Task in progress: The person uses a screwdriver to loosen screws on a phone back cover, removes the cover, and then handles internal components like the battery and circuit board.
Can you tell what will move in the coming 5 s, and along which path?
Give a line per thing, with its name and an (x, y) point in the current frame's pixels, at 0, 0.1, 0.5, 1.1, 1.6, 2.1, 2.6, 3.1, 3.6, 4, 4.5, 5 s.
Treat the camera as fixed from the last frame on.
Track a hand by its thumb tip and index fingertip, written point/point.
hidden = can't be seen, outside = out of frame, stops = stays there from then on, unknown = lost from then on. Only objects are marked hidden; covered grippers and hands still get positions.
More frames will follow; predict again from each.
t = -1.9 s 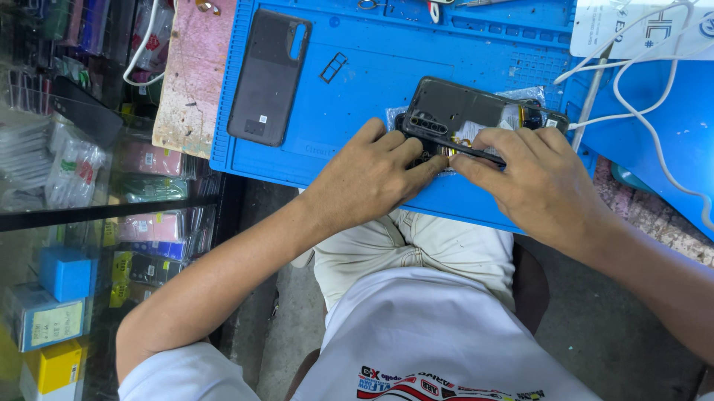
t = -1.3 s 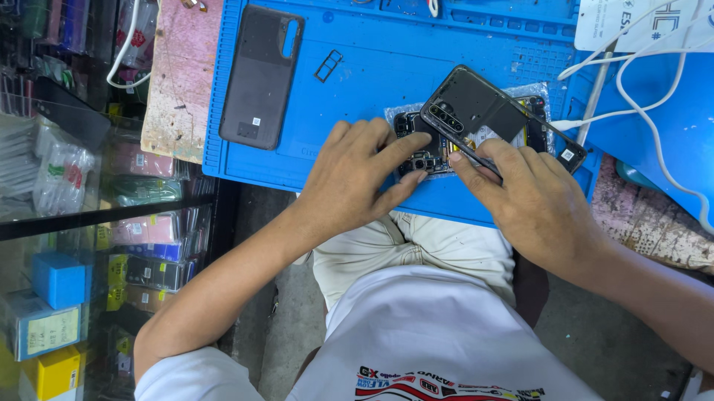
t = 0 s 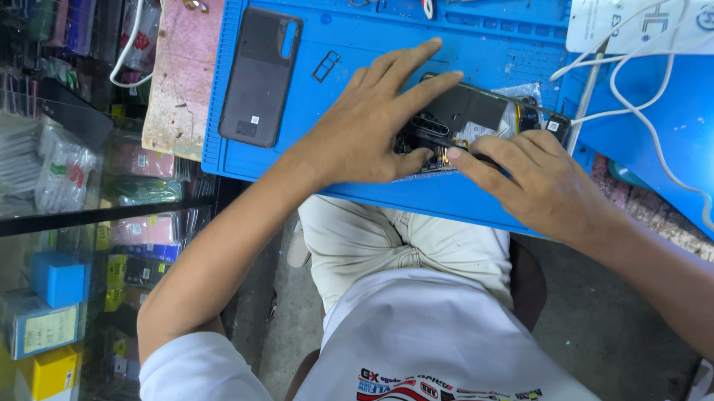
opened black smartphone: (474, 136) (478, 138) (469, 133) (460, 135) (459, 131) (457, 152) (462, 145) (453, 117) (461, 96) (460, 95) (514, 80) (533, 90)
black phone midframe: (474, 120) (472, 124) (460, 131) (452, 131) (450, 128) (449, 147) (454, 140) (450, 116) (457, 78) (456, 73) (517, 57) (538, 60)
white charging cable: (602, 114) (602, 114) (583, 119) (537, 134) (539, 126) (700, 84) stops
left hand: (424, 157)/(454, 79) (419, 166)/(452, 86) (412, 183)/(422, 102) (406, 182)/(427, 127) (415, 178)/(436, 140) (418, 187)/(413, 154) (418, 170)/(430, 148) (435, 133)/(438, 112) (435, 97)/(436, 77) (435, 90)/(439, 72) (486, 67)/(492, 48) (522, 67)/(523, 54)
right hand: (486, 179)/(455, 156) (488, 179)/(457, 162) (537, 164)/(546, 122) (542, 150)/(539, 126) (537, 142)/(537, 114) (475, 186)/(478, 138) (491, 165)/(486, 138) (493, 134)/(468, 123) (482, 99)/(463, 75) (480, 92)/(459, 69) (535, 75)/(513, 41) (554, 81)/(535, 50)

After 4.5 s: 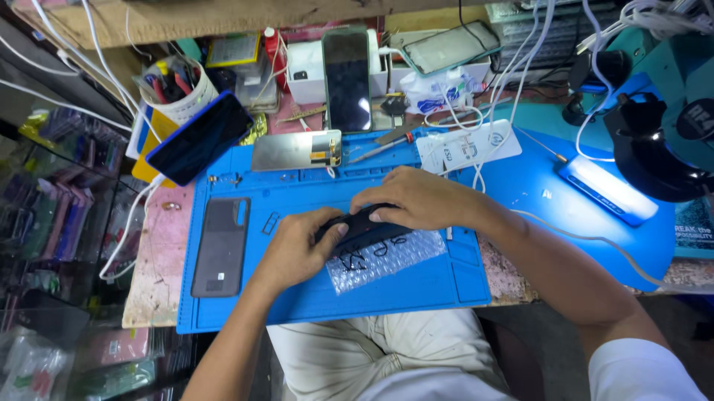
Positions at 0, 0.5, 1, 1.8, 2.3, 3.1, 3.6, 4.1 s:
opened black smartphone: (364, 229) (378, 232) (374, 237) (365, 239) stops
black phone midframe: (359, 217) (372, 216) (369, 225) (359, 226) stops
left hand: (342, 228)/(345, 215) (361, 223)/(362, 214) (358, 232)/(358, 221) (346, 237)/(348, 228) (345, 238)/(347, 229) (347, 241)/(350, 231) (344, 239)/(346, 229) (346, 242)/(349, 235)
right hand: (373, 223)/(353, 210) (388, 223)/(370, 209) (385, 226)/(368, 214) (372, 232)/(358, 221) (373, 232)/(357, 220) (376, 237)/(360, 223) stops

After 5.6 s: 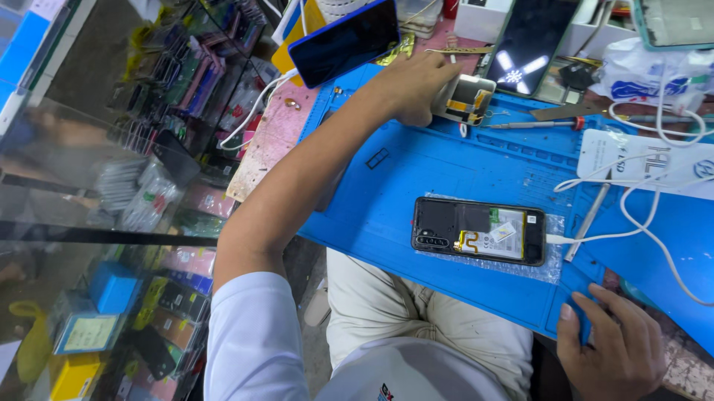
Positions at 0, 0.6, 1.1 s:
silver-backed phone display panel: (452, 96) (278, 126) (269, 130)
left hand: (422, 115)/(462, 66) (291, 154)/(262, 114) (281, 140)/(254, 107)
right hand: (570, 304)/(579, 300) (556, 304)/(564, 299) (566, 307)/(573, 309)

